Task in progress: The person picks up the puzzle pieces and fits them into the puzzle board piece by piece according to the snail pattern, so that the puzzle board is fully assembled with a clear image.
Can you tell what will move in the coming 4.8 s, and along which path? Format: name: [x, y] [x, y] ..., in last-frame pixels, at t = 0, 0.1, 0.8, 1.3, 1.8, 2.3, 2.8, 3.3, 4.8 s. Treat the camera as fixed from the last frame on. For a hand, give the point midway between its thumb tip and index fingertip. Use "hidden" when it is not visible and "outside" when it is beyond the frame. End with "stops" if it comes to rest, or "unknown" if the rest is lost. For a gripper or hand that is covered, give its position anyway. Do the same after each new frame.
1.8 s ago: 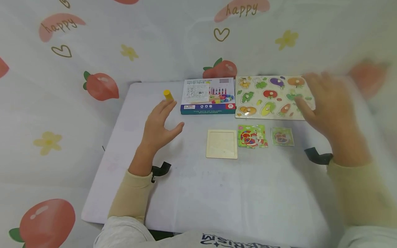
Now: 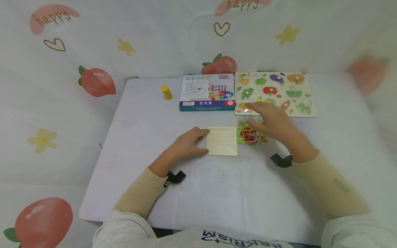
green corner puzzle piece with pink flower: [242, 126] [242, 126] [242, 126] [241, 125] [241, 125] [243, 123] [244, 116] [235, 110] [213, 131]
right hand: [246, 114] [244, 116] [240, 127] [240, 126] [240, 126] [242, 124] [244, 117] [235, 112] [213, 130]

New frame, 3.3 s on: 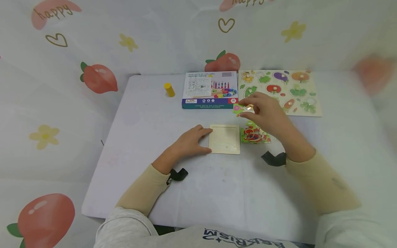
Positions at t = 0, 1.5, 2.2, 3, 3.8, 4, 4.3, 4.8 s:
green corner puzzle piece with pink flower: [239, 109] [216, 129] stops
right hand: [238, 110] [216, 129] [216, 131] [215, 132] [224, 119] [229, 116] [239, 110] [255, 105]

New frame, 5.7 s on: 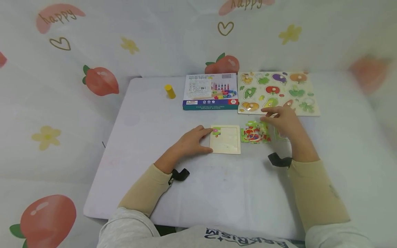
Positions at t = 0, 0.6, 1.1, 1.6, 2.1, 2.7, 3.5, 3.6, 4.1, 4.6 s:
green edge puzzle piece with red tab: [254, 125] [252, 124] [252, 124] [252, 124] [252, 124] [258, 120] [265, 109] [265, 109] [255, 106] [245, 108]
right hand: [260, 115] [251, 125] [251, 125] [252, 125] [252, 125] [259, 120] [266, 111] [266, 110] [257, 107] [245, 108]

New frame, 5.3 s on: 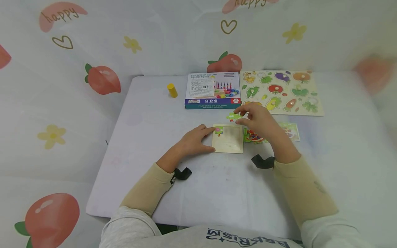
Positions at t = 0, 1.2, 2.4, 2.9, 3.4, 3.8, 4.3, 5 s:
green edge puzzle piece with red tab: [234, 117] [227, 129] stops
right hand: [234, 118] [227, 130] [227, 133] [227, 132] [226, 128] [233, 122] [244, 115] [264, 113]

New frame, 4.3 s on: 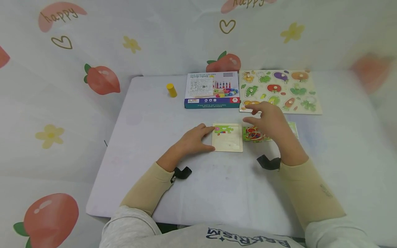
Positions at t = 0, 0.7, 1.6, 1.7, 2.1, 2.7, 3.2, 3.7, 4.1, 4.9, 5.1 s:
light green corner puzzle piece: hidden [266, 124] [265, 122] [265, 122] [265, 122] [265, 122] [266, 122] [271, 119] [275, 114] [272, 106] [268, 107]
right hand: [243, 114] [263, 112] [266, 122] [265, 122] [264, 124] [266, 123] [267, 123] [272, 119] [275, 115] [273, 106] [269, 105]

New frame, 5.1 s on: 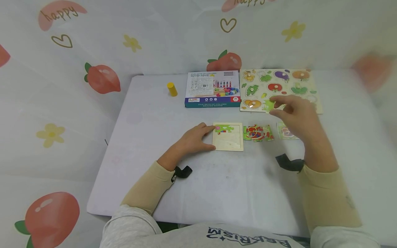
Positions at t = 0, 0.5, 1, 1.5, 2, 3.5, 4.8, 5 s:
light green corner puzzle piece: [269, 106] [253, 110] [243, 118] [237, 124] [236, 128] stops
right hand: [270, 105] [254, 110] [243, 118] [236, 124] [236, 128] [238, 128] [248, 130] [249, 130]

